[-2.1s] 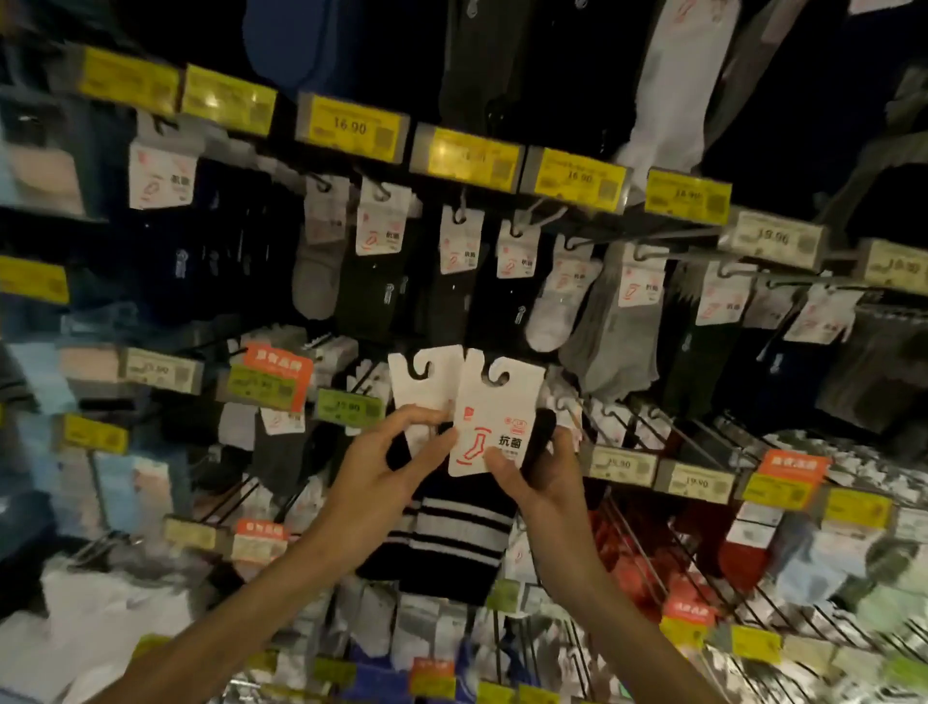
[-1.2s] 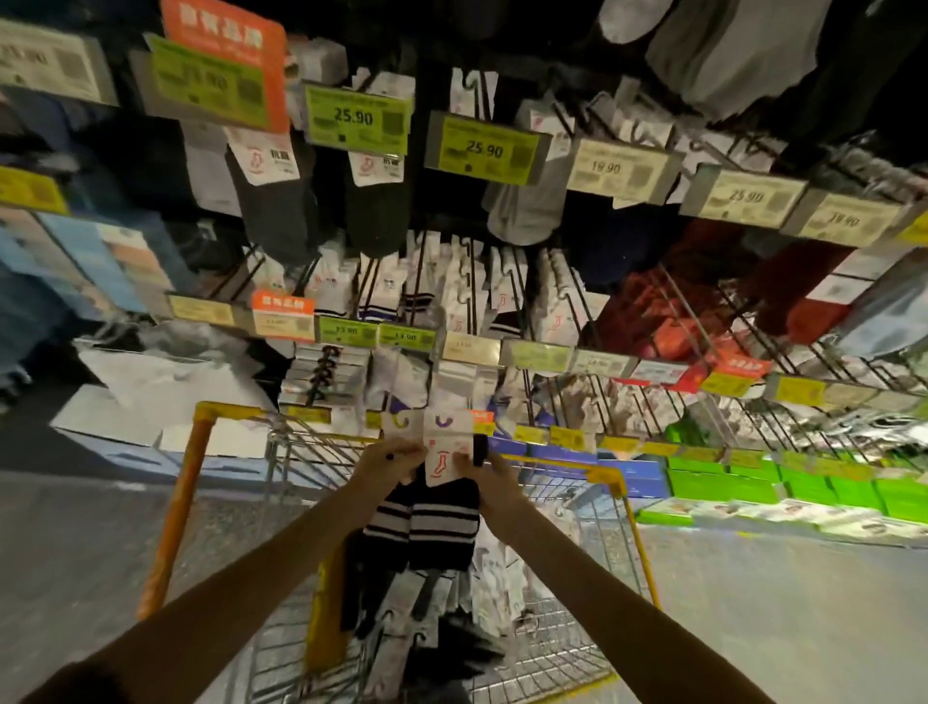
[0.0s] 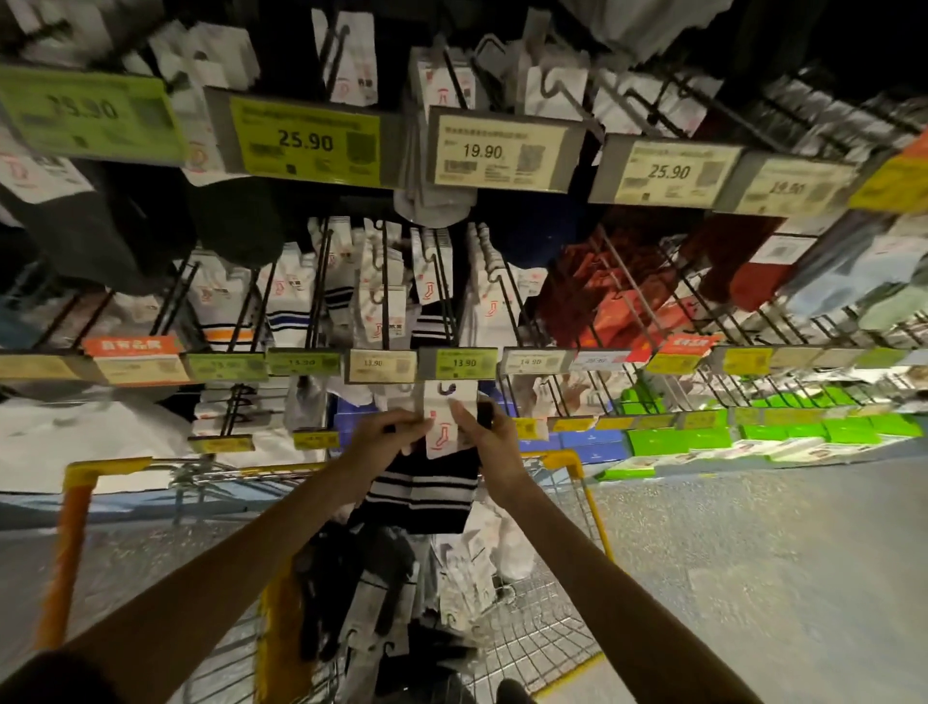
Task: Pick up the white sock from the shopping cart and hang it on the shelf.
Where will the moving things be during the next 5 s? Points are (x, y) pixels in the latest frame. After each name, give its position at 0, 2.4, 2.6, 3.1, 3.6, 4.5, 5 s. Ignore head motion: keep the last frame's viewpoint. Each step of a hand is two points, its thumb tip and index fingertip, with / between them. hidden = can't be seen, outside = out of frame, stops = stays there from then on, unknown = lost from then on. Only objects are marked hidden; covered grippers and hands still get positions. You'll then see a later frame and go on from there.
black socks with white stripes: (444, 464) (442, 322) stops
black socks with white stripes: (389, 482) (404, 427) (421, 428) (452, 436) (449, 438) (456, 420) (453, 419)
left hand: (431, 426)/(431, 424) (401, 406)/(394, 382) (418, 404)/(418, 394) (444, 417)/(407, 376) (447, 404)/(446, 385) (434, 391)/(440, 395) (438, 387)/(441, 397)
right hand: (455, 408)/(455, 405) (440, 395)/(443, 401) (449, 377)/(439, 398) (465, 409)/(466, 394) (467, 408)/(469, 384) (459, 380)/(456, 381) (463, 380)/(452, 372)

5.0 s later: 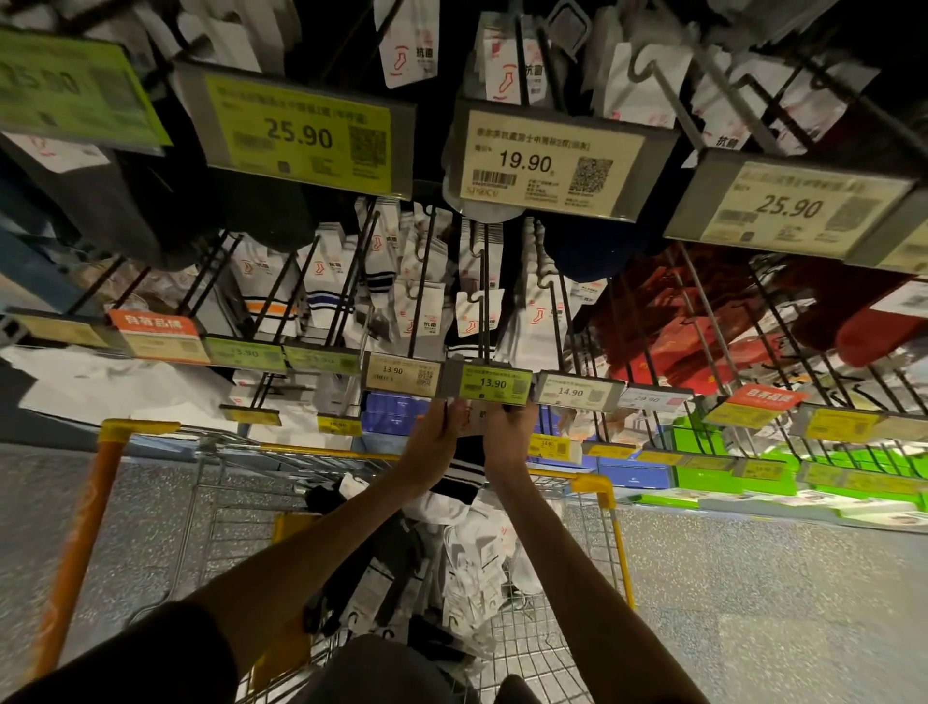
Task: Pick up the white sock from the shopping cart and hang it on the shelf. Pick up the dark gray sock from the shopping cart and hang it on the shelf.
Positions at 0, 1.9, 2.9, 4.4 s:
black socks with white stripes: (467, 450) (474, 338) (459, 370) hidden
dark gray ankle socks: hidden hidden (368, 598) (416, 588)
left hand: (462, 402)/(465, 411) (441, 391)/(442, 388) (368, 653)/(379, 649) (372, 605)/(366, 596)
right hand: (489, 398)/(477, 390) (471, 402)/(463, 413) (440, 686)/(428, 678) (435, 607)/(434, 600)

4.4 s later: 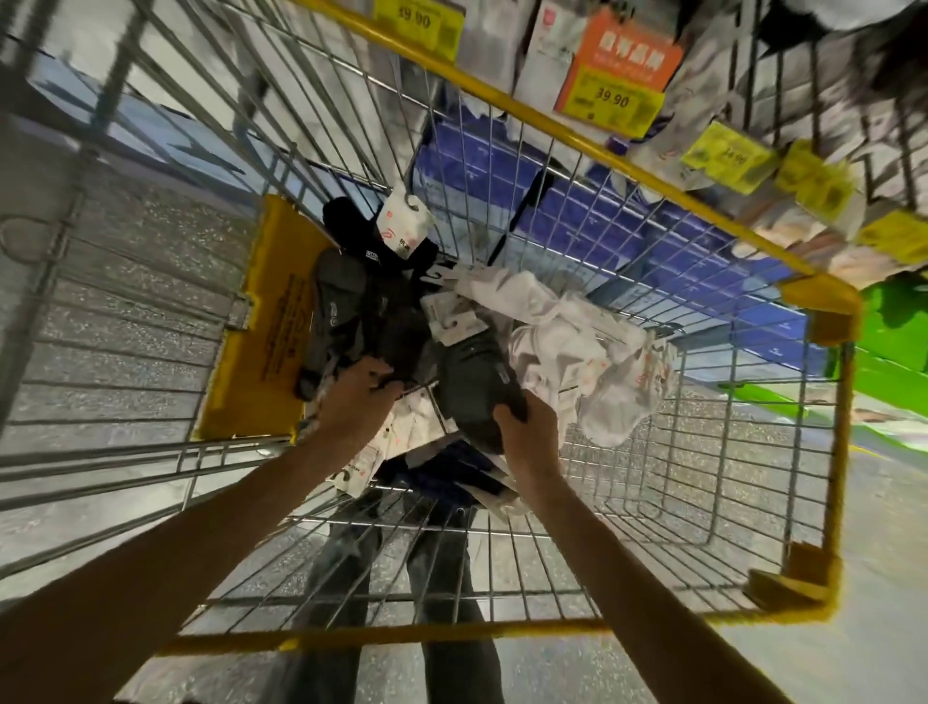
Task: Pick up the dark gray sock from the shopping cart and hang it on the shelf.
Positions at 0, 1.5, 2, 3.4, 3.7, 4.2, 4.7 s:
dark gray ankle socks: (476, 377) (315, 388) (359, 369) (285, 334) (295, 347) (321, 354) (322, 367)
dark gray ankle socks: hidden (431, 419) (473, 376) (323, 343) (333, 354) (356, 359) (356, 366)
dark gray ankle socks: hidden hidden hidden (395, 343) (407, 363) (454, 391) (476, 387)
left hand: (401, 385)/(393, 372) (328, 323)/(333, 314) (356, 338)/(384, 327) (327, 310)/(306, 273) (330, 325)/(310, 294) (352, 330)/(335, 294) (356, 340)/(335, 317)
right hand: (497, 413)/(495, 404) (440, 437)/(467, 391) (462, 400)/(432, 392) (383, 361)/(397, 334) (439, 365)/(439, 364) (494, 393)/(502, 394) (434, 419)/(425, 373)

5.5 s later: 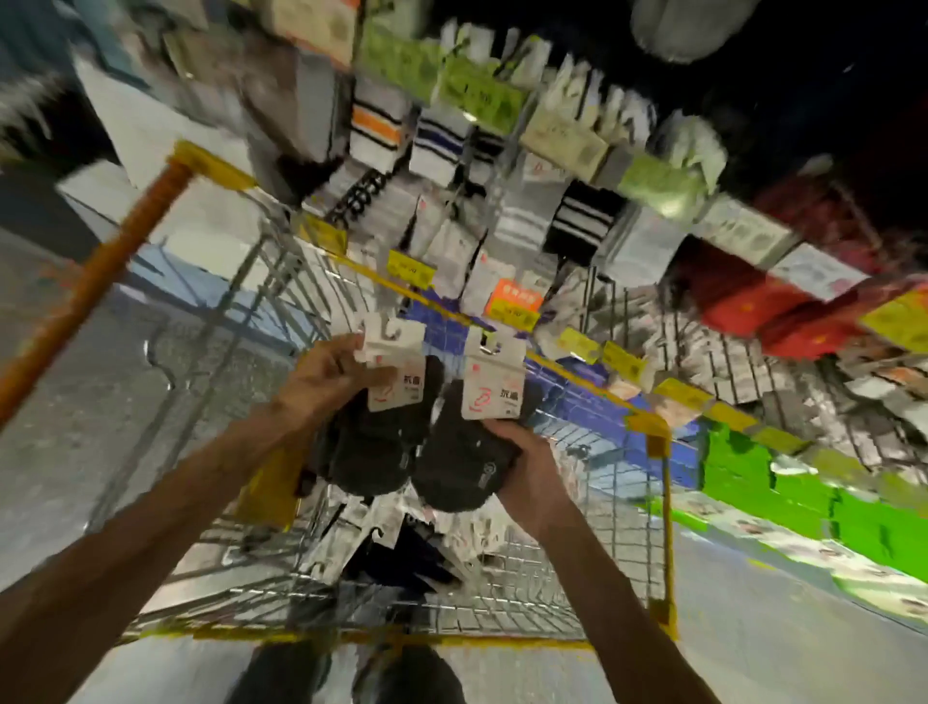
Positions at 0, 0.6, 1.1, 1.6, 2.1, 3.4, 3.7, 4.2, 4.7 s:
dark gray ankle socks: (384, 414) (688, 421) outside hidden hidden outside outside hidden hidden
left hand: (385, 383)/(388, 377) (870, 311)/(844, 238) outside unknown
right hand: (484, 428)/(471, 403) (916, 387)/(821, 367) outside unknown

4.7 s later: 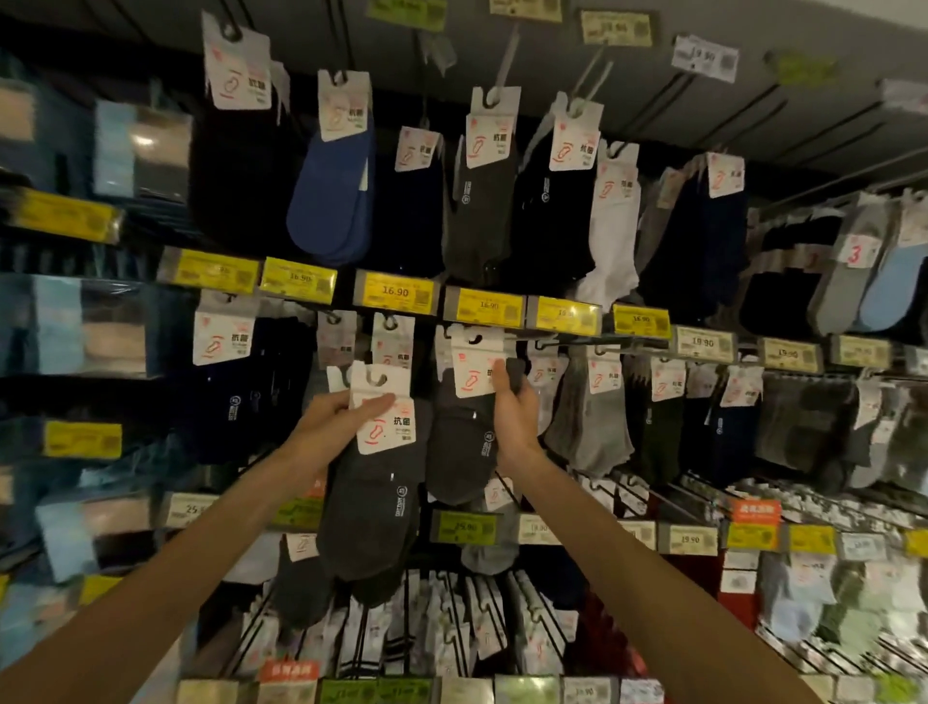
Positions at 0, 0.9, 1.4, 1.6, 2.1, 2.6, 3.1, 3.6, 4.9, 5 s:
dark gray ankle socks: (339, 479) (355, 447) (381, 454) (391, 457) (417, 463) (414, 459) (426, 435) (414, 434) (475, 460) (482, 450)
dark gray ankle socks: (377, 476) (392, 462) (410, 463) (430, 474) (466, 465) (475, 429) (471, 405) (462, 398) (481, 355) hidden
dark gray ankle socks: (467, 418) (494, 392) (505, 371) (505, 371) (505, 371) hidden hidden hidden hidden hidden
left hand: (393, 401)/(396, 404) (406, 388)/(407, 393) (426, 391)/(424, 395) (446, 396)/(447, 406) (449, 390)/(455, 403) (441, 408)/(448, 399) (460, 362)/(457, 368) (433, 374)/(431, 370) (481, 387)/(456, 362) (484, 373)/(464, 352)
right hand: (494, 362)/(483, 366) (481, 347)/(480, 361) (497, 373)/(486, 378) (468, 409)/(462, 422) (479, 424)/(488, 415) (497, 377)/(507, 370) (492, 346)/(508, 340) (478, 350)/(496, 348) (477, 406)/(474, 388) (486, 393)/(486, 372)

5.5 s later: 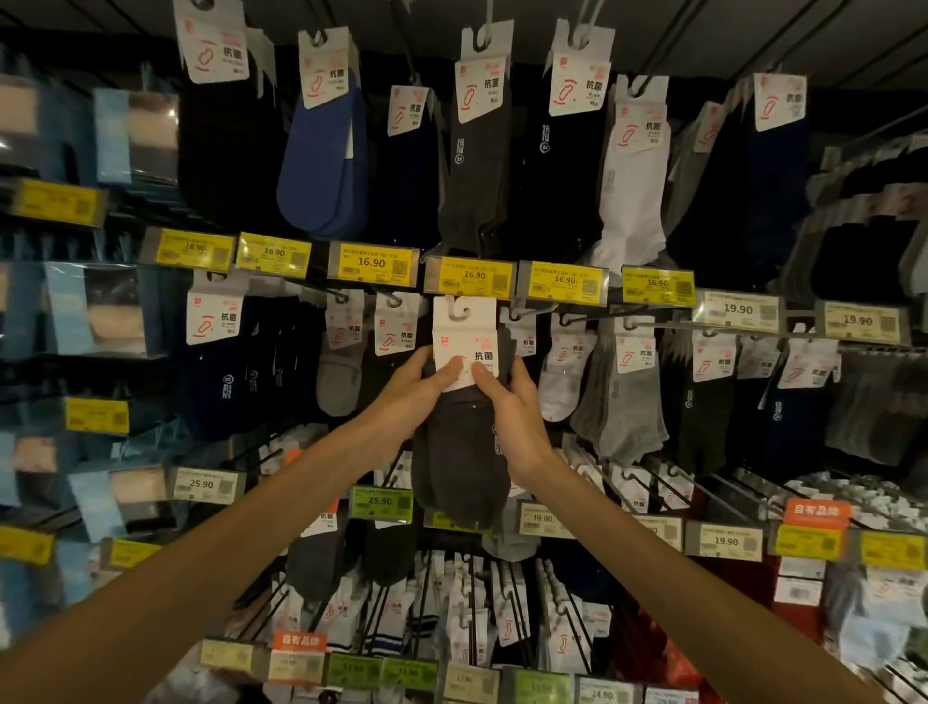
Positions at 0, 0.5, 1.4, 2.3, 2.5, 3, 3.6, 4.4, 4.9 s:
dark gray ankle socks: (467, 414) (465, 390) (468, 386) (459, 372) (460, 371) (473, 370) (479, 404) hidden hidden
left hand: (462, 359)/(456, 348) (463, 326)/(455, 314) (449, 365)/(435, 345) (460, 372)/(466, 333) (461, 369)/(470, 332) (473, 401)/(478, 366) (494, 618)/(507, 602) outside outside
right hand: (475, 364)/(479, 343) (472, 331)/(477, 317) (471, 340)/(483, 349) (463, 378)/(463, 339) (465, 376)/(466, 337) (468, 411)/(468, 364) (487, 636)/(477, 598) outside outside

